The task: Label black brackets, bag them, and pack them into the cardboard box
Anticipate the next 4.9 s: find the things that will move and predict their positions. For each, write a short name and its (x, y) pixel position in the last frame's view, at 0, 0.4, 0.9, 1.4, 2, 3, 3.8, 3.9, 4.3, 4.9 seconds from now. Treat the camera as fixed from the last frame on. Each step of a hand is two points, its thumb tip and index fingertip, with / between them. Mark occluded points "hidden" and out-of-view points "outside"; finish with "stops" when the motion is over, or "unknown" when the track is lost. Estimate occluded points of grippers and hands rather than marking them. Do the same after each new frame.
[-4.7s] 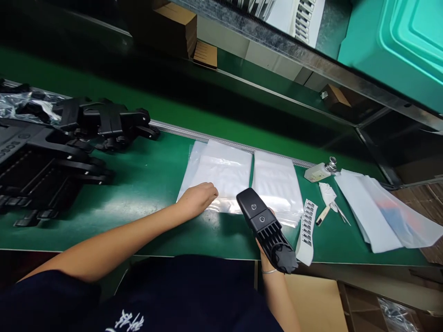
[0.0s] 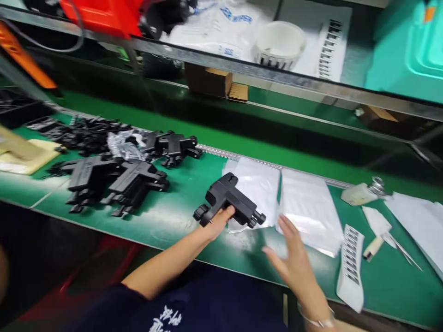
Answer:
black plastic bracket: (228, 198) (262, 225) (277, 231) (277, 232) (263, 236) (266, 224) (264, 211) (262, 210) (272, 228) (264, 232)
left hand: (234, 207)/(239, 195) (250, 213)/(252, 209) (264, 217)/(260, 212) (265, 225)/(264, 212) (250, 228)/(252, 213) (253, 206)/(254, 205) (245, 190)/(251, 197) (244, 189)/(250, 196) (264, 229)/(267, 201) (260, 229)/(263, 199)

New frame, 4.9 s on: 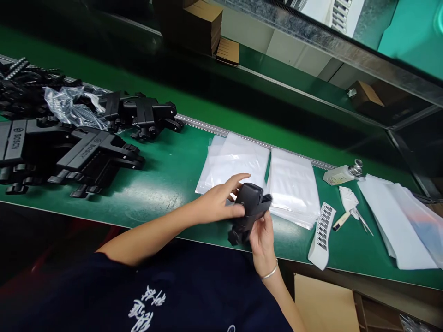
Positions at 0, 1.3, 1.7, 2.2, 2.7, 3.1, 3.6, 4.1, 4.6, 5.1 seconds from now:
black plastic bracket: (249, 212) (233, 211) (233, 196) (240, 198) (240, 198) (240, 198) (238, 209) stops
small barcode sticker: hidden hidden hidden (317, 245) (319, 247) (337, 257) (243, 210) stops
left hand: (246, 209)/(251, 179) (242, 180)/(251, 188) (237, 175)/(233, 172) (319, 245)/(317, 230) (319, 249)/(318, 242) (247, 195)/(251, 189) (232, 201)/(240, 191) stops
right hand: (266, 212)/(253, 202) (269, 232)/(276, 210) (329, 251)/(325, 248) (318, 250)/(319, 244) (319, 256)/(317, 253) (341, 258)/(335, 259) (248, 205)/(250, 211) stops

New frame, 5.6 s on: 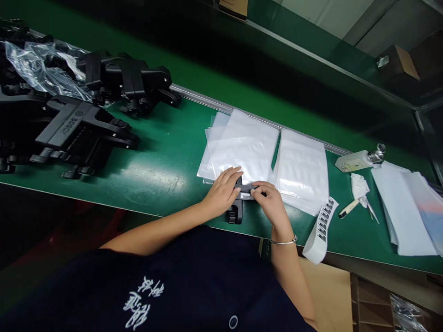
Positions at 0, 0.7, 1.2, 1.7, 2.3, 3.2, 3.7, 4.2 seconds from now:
black plastic bracket: (240, 196) (246, 196) (254, 199) (289, 205) (286, 200) (269, 199) (262, 198) (258, 182)
clear plastic bag: (239, 152) (239, 152) (239, 152) (239, 152) (238, 157) (245, 166) (242, 170) (258, 189)
small barcode sticker: (246, 196) (250, 200) (254, 204) hidden hidden hidden hidden hidden
left hand: (237, 188)/(244, 176) (246, 208)/(252, 204) (230, 177)/(237, 171) (231, 190)/(236, 190) (216, 180)/(230, 175) (234, 186)/(233, 190) (247, 197)/(244, 200) (307, 256)/(309, 254)
right hand: (252, 191)/(254, 198) (260, 202)/(261, 186) (268, 213)/(272, 196) (310, 214)/(308, 201) (305, 211)/(308, 198) unknown

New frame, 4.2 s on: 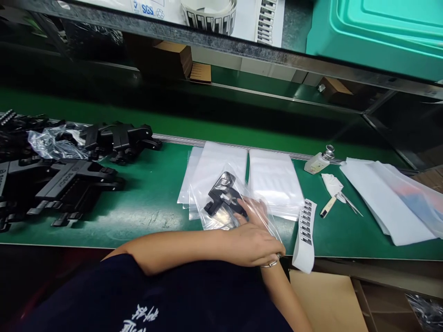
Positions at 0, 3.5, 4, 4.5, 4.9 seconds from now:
black plastic bracket: (71, 180) (195, 201) (215, 207) (227, 209) (239, 212)
right hand: (241, 215)/(237, 201) (212, 217)/(212, 190) (247, 203)/(238, 211) (257, 218)/(251, 208) (268, 219)/(269, 210)

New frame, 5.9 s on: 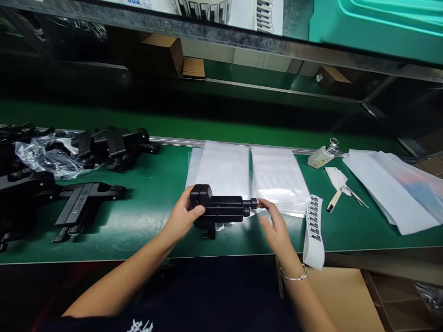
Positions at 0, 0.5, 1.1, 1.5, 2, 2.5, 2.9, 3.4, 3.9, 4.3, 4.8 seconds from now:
black plastic bracket: (218, 208) (220, 202) (218, 202) (215, 187) (250, 212) (255, 226) (250, 217) (228, 209) (214, 215) (222, 200) (229, 200)
left hand: (206, 205)/(204, 189) (202, 196)/(208, 184) (202, 197)/(205, 183) (193, 172)/(205, 178) (241, 217)/(242, 179) (255, 201)/(260, 193) (230, 240)/(237, 200) (205, 196)/(223, 202) (214, 185)/(225, 188) (217, 178)/(221, 179) (284, 216)/(286, 208)
right hand: (262, 214)/(254, 200) (252, 201)/(247, 201) (248, 197)/(243, 200) (220, 240)/(212, 226) (268, 205)/(261, 201) (263, 222)/(252, 210) (276, 230)/(273, 204) (252, 209)/(251, 207) (234, 230)/(237, 203) (325, 223)/(323, 219) (326, 223)/(322, 219)

